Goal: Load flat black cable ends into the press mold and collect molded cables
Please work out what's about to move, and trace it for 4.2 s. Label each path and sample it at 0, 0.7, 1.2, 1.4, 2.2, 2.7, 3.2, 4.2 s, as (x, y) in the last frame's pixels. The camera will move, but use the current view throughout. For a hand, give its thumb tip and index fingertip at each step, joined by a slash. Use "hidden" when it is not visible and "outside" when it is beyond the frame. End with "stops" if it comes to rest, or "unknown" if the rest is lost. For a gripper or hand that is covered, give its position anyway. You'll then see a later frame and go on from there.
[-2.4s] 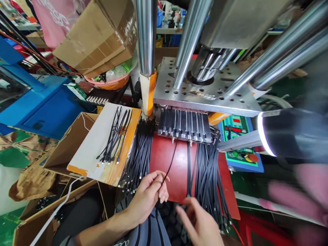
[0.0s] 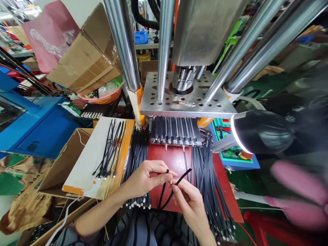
flat black cable: (163, 191) (163, 192) (177, 154) (164, 130) (168, 129) hidden hidden (168, 128)
flat black cable: (173, 192) (169, 192) (181, 153) (168, 130) (172, 129) hidden hidden (173, 129)
left hand: (175, 176)/(178, 181) (174, 172)/(175, 181) (168, 125)/(167, 129) (160, 120)/(162, 115) (170, 149)/(172, 138) (172, 130)/(170, 121) (165, 128)/(165, 119) (177, 198)/(177, 209)
right hand: (173, 187)/(167, 182) (165, 185)/(160, 188) (172, 163)/(181, 173) (169, 129)/(178, 136) (169, 123)/(170, 124) (176, 125)/(171, 119) (172, 136)/(167, 133) (183, 203)/(185, 214)

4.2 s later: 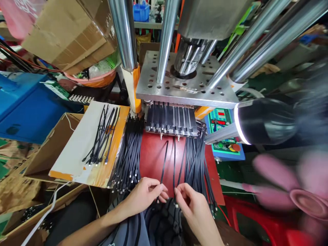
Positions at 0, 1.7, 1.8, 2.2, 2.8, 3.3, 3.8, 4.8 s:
flat black cable: (163, 167) (167, 159) (181, 144) (180, 119) (181, 122) (181, 118) stops
flat black cable: (174, 169) (172, 161) (186, 144) (184, 120) (185, 122) (185, 120) stops
left hand: (169, 185)/(168, 194) (176, 119)/(172, 127) (174, 113)/(172, 119) (173, 131)/(178, 124) (177, 131)/(178, 129) (177, 139)/(181, 128) (179, 119)/(179, 109) (132, 148)/(128, 156)
right hand: (174, 189)/(175, 198) (159, 181)/(164, 192) unknown

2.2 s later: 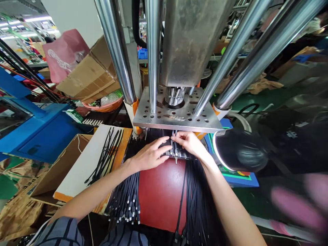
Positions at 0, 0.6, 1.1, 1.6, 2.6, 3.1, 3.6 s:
flat black cable: hidden hidden hidden hidden hidden (155, 190) (167, 205)
flat black cable: hidden hidden hidden hidden hidden (160, 197) (172, 207)
left hand: (168, 154)/(173, 146) (172, 153)/(174, 151) (174, 162)/(177, 150) (174, 141)/(174, 131) (130, 170)/(127, 178) (157, 203)/(156, 215) (163, 230)/(155, 243)
right hand: (170, 136)/(179, 143) (173, 136)/(179, 142) (177, 136)/(175, 135) (180, 135)/(175, 131) (193, 197)/(197, 200) (162, 224)/(161, 236) (165, 218)/(164, 227)

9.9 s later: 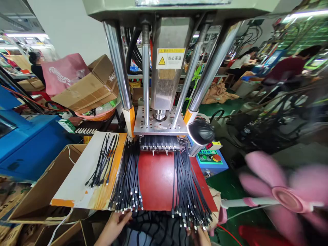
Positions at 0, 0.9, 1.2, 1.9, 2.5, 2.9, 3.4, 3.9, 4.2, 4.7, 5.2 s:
left hand: (130, 212)/(131, 214) (170, 212)/(175, 207) (170, 198)/(175, 194) (167, 197)/(176, 197) (168, 201)/(178, 202) (169, 200)/(179, 201) (166, 198)/(173, 200) stops
right hand: (193, 223)/(187, 218) (197, 232)/(193, 232) (220, 225)/(215, 220) (194, 187)/(192, 189) (177, 192)/(171, 187) (173, 189)/(169, 189) (180, 181)/(179, 187) (219, 186)/(222, 184) (219, 185)/(219, 181) (211, 184)/(238, 179) (206, 193)/(224, 179)

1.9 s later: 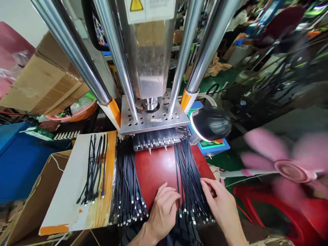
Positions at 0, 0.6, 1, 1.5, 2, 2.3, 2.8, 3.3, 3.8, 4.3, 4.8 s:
left hand: (172, 198)/(183, 197) (175, 201)/(185, 201) (175, 202)/(186, 201) (171, 200)/(180, 202) stops
right hand: (200, 182)/(197, 182) (182, 188)/(175, 182) (177, 186)/(173, 185) (185, 178)/(184, 183) (229, 177)/(230, 172) (229, 175)/(227, 169) (217, 172)/(246, 162) (213, 183)/(232, 167) (194, 214)/(197, 190) (189, 216)/(195, 192) (189, 214)/(189, 194)

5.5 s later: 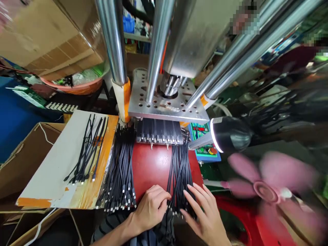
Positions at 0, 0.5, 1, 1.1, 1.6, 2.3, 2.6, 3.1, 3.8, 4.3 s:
bunch of molded black cables: hidden hidden hidden hidden (166, 199) (174, 224) (145, 213) (82, 149) (86, 148) (86, 148)
flat black cable: hidden hidden hidden hidden hidden hidden hidden hidden (132, 173) (154, 181)
left hand: (164, 196)/(171, 200) (171, 198)/(171, 202) (143, 190)/(148, 185) (133, 181)/(136, 165) outside/(190, 239) outside outside (61, 173)/(72, 162) (129, 197)/(134, 196) (156, 201)/(155, 208)
right hand: (185, 203)/(184, 190) (167, 117)/(167, 114) (168, 127)/(167, 126) (183, 147)/(181, 142) (190, 206)/(191, 191) outside/(212, 237) (153, 209)/(142, 199) (75, 126)/(86, 136) (136, 199)/(139, 205) (169, 194)/(171, 201)

